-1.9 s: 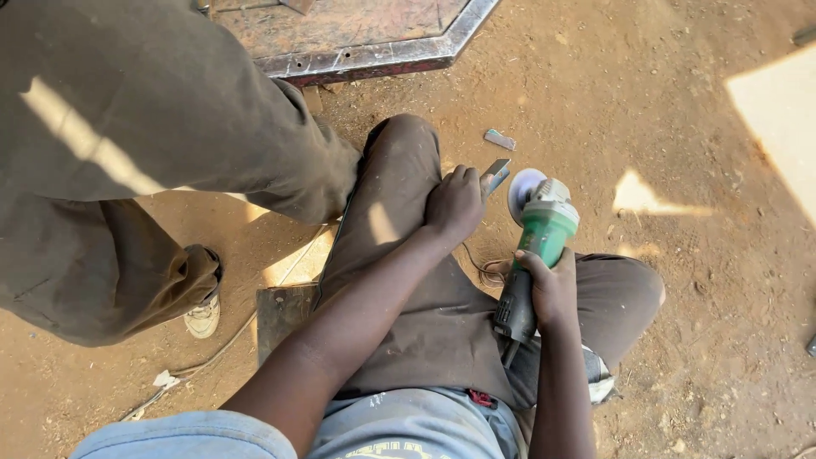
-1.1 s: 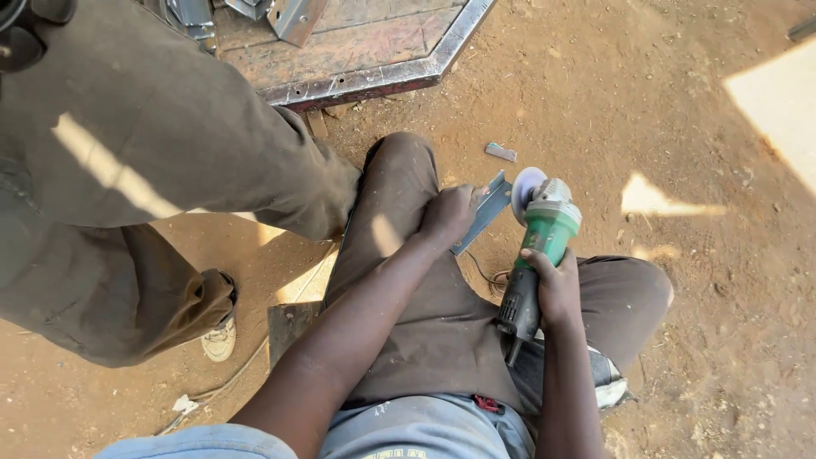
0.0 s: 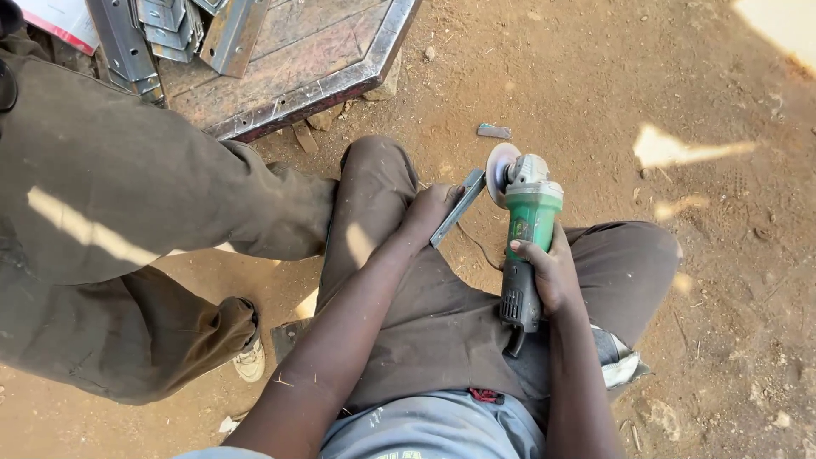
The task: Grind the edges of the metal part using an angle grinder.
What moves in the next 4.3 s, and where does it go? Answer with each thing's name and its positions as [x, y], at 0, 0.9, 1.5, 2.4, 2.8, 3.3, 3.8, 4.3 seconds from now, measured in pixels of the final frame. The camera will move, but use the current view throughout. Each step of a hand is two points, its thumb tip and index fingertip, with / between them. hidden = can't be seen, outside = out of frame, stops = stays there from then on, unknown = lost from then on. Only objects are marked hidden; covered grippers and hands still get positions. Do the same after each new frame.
steel angle bracket with holes: [459, 207] [458, 193] [423, 174] [437, 153] [444, 150] [450, 154] [450, 161] [447, 162]
left hand: [466, 183]/[458, 204] [454, 168]/[452, 189] [409, 143]/[436, 151] [417, 125]/[419, 126] [435, 112]/[431, 115] [441, 117]/[443, 123] [439, 127]/[442, 130] [437, 129]/[440, 131]
right hand: [508, 244]/[526, 233] [524, 248]/[532, 234] [529, 241]/[539, 236] [520, 244]/[527, 241] [508, 236]/[530, 231] [500, 235]/[525, 234] [503, 239]/[528, 238] [486, 246]/[511, 241]

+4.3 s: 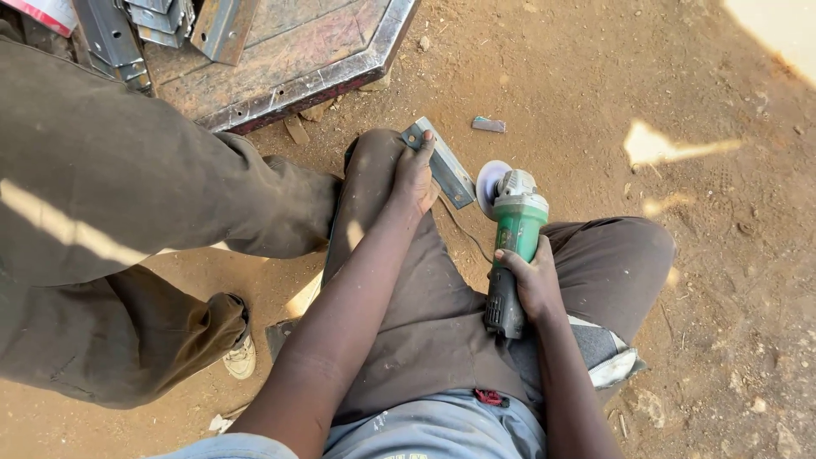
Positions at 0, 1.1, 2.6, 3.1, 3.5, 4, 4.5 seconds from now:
left hand: [431, 128]/[434, 129] [432, 141]/[429, 142] [434, 144]/[431, 146] [431, 146]/[428, 149] [430, 147]/[427, 151] [432, 147]/[426, 150] [431, 142]/[431, 142]
right hand: [483, 253]/[508, 247] [495, 245]/[522, 243] [493, 246]/[518, 248] [486, 252]/[510, 250] [481, 256]/[506, 253] [483, 256]/[507, 252] [501, 250]/[520, 251]

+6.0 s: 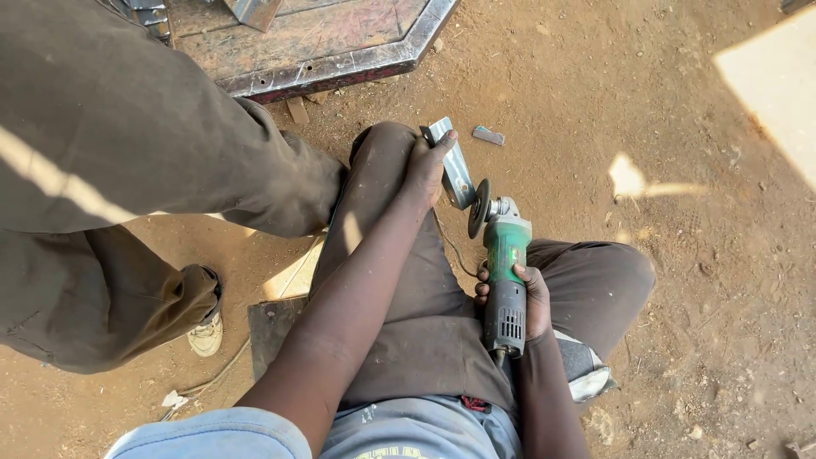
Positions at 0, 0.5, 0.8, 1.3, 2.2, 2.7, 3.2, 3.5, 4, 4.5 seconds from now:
green angle grinder: [506, 268] [509, 269] [509, 267] [503, 267] [519, 275] [527, 281] [518, 274] [515, 275] [507, 275] [506, 275]
left hand: [461, 125]/[448, 130] [452, 117]/[440, 124] [437, 116]/[432, 122] [437, 124]/[429, 131] [444, 118]/[441, 121] [485, 159]/[473, 150] [460, 140]/[452, 129] [466, 134]/[457, 131] [463, 140]/[452, 136] [455, 139]/[449, 135]
right hand: [514, 269]/[488, 265] [521, 268]/[492, 264] [523, 270]/[488, 259] [503, 273]/[486, 266] [511, 276]/[505, 271] [535, 282]/[508, 272] [522, 277]/[499, 272] [521, 277]/[496, 274] [514, 274]/[489, 270] [514, 272]/[488, 269]

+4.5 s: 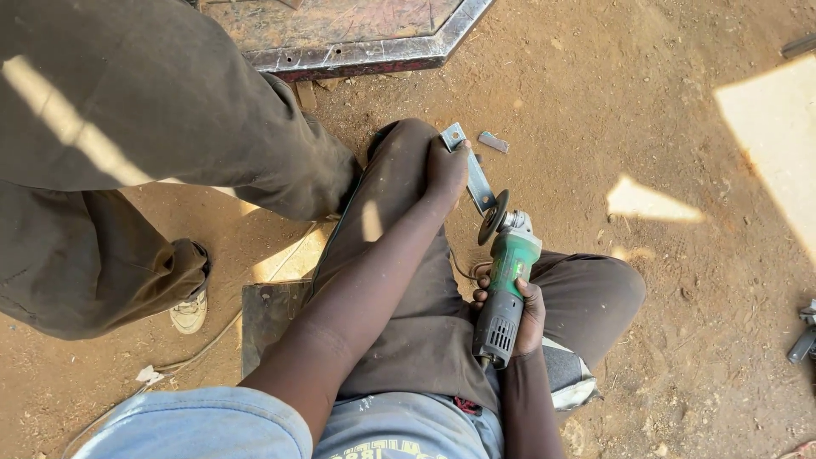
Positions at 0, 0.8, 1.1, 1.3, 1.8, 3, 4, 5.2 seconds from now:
green angle grinder: [509, 280] [504, 281] [503, 281] [503, 281] [502, 283] [526, 286] [511, 278] [509, 275]
steel angle bracket with holes: [471, 168] [468, 166] [468, 166] [468, 165] [467, 165] [467, 160] [464, 151] [470, 150]
left hand: [470, 140]/[464, 136] [463, 139]/[455, 138] [462, 138]/[455, 137] [462, 137]/[455, 136] [461, 136]/[455, 135] [444, 109]/[456, 120] [432, 105]/[442, 119] [440, 116]/[445, 118]
right hand: [517, 278]/[490, 273] [514, 280]/[487, 272] [513, 282]/[486, 271] [514, 283]/[487, 272] [512, 285]/[484, 272] [536, 293]/[508, 279] [518, 283]/[491, 274] [504, 278]/[505, 272]

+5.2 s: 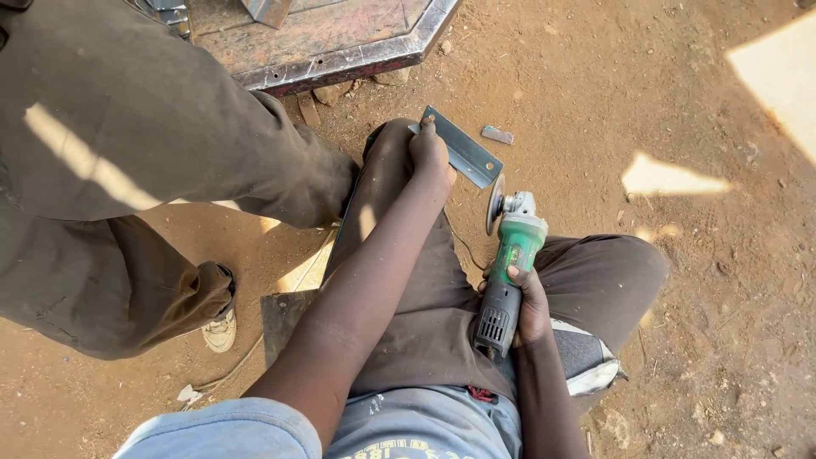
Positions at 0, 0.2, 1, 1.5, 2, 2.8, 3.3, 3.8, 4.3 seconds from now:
green angle grinder: [513, 268] [519, 266] [542, 261] [535, 260] [531, 260] [532, 247] [530, 241] [525, 242] [522, 249]
steel angle bracket with holes: [460, 149] [459, 148] [448, 197] [444, 202] [449, 205] [383, 82] hidden hidden hidden
left hand: [425, 121]/[433, 121] [427, 120]/[433, 119] [456, 179]/[469, 192] [453, 185]/[448, 194] [453, 185]/[454, 197] [368, 44]/[353, 82] outside outside [435, 10]/outside
right hand: [507, 272]/[509, 266] [515, 272]/[508, 267] [547, 262]/[522, 256] [540, 262]/[518, 256] [536, 261]/[515, 256] [536, 246]/[506, 255] [530, 246]/[500, 254] stops

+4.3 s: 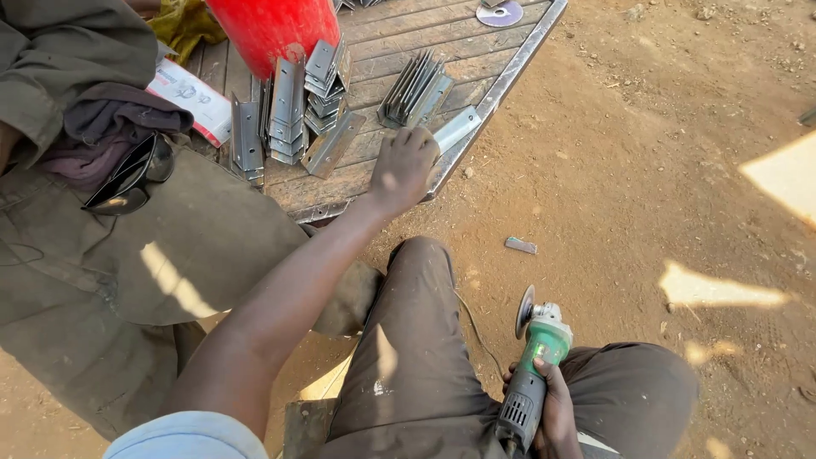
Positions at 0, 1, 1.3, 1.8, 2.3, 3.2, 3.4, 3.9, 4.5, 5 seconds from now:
green angle grinder: [537, 366] [545, 373] [558, 374] [555, 373] [553, 362] [557, 365] [554, 362] [563, 362] stops
steel angle bracket with holes: [453, 131] [492, 246] [487, 322] [501, 325] [499, 328] [498, 320] [495, 317] [503, 312] [510, 312] [512, 311]
left hand: [440, 171]/[429, 157] [496, 244]/[480, 231] [487, 304]/[484, 314] [496, 298]/[495, 306] [497, 302]/[498, 315] [494, 297]/[497, 309] [490, 296]/[495, 307] [504, 302]/[507, 302] [509, 306]/[514, 297] [508, 305]/[513, 295]
right hand: [537, 362]/[515, 367] [543, 369]/[522, 373] [552, 367]/[544, 371] [539, 360]/[552, 368] [531, 353]/[548, 357] [534, 354]/[554, 362] [525, 353]/[547, 361] [536, 346]/[553, 357] stops

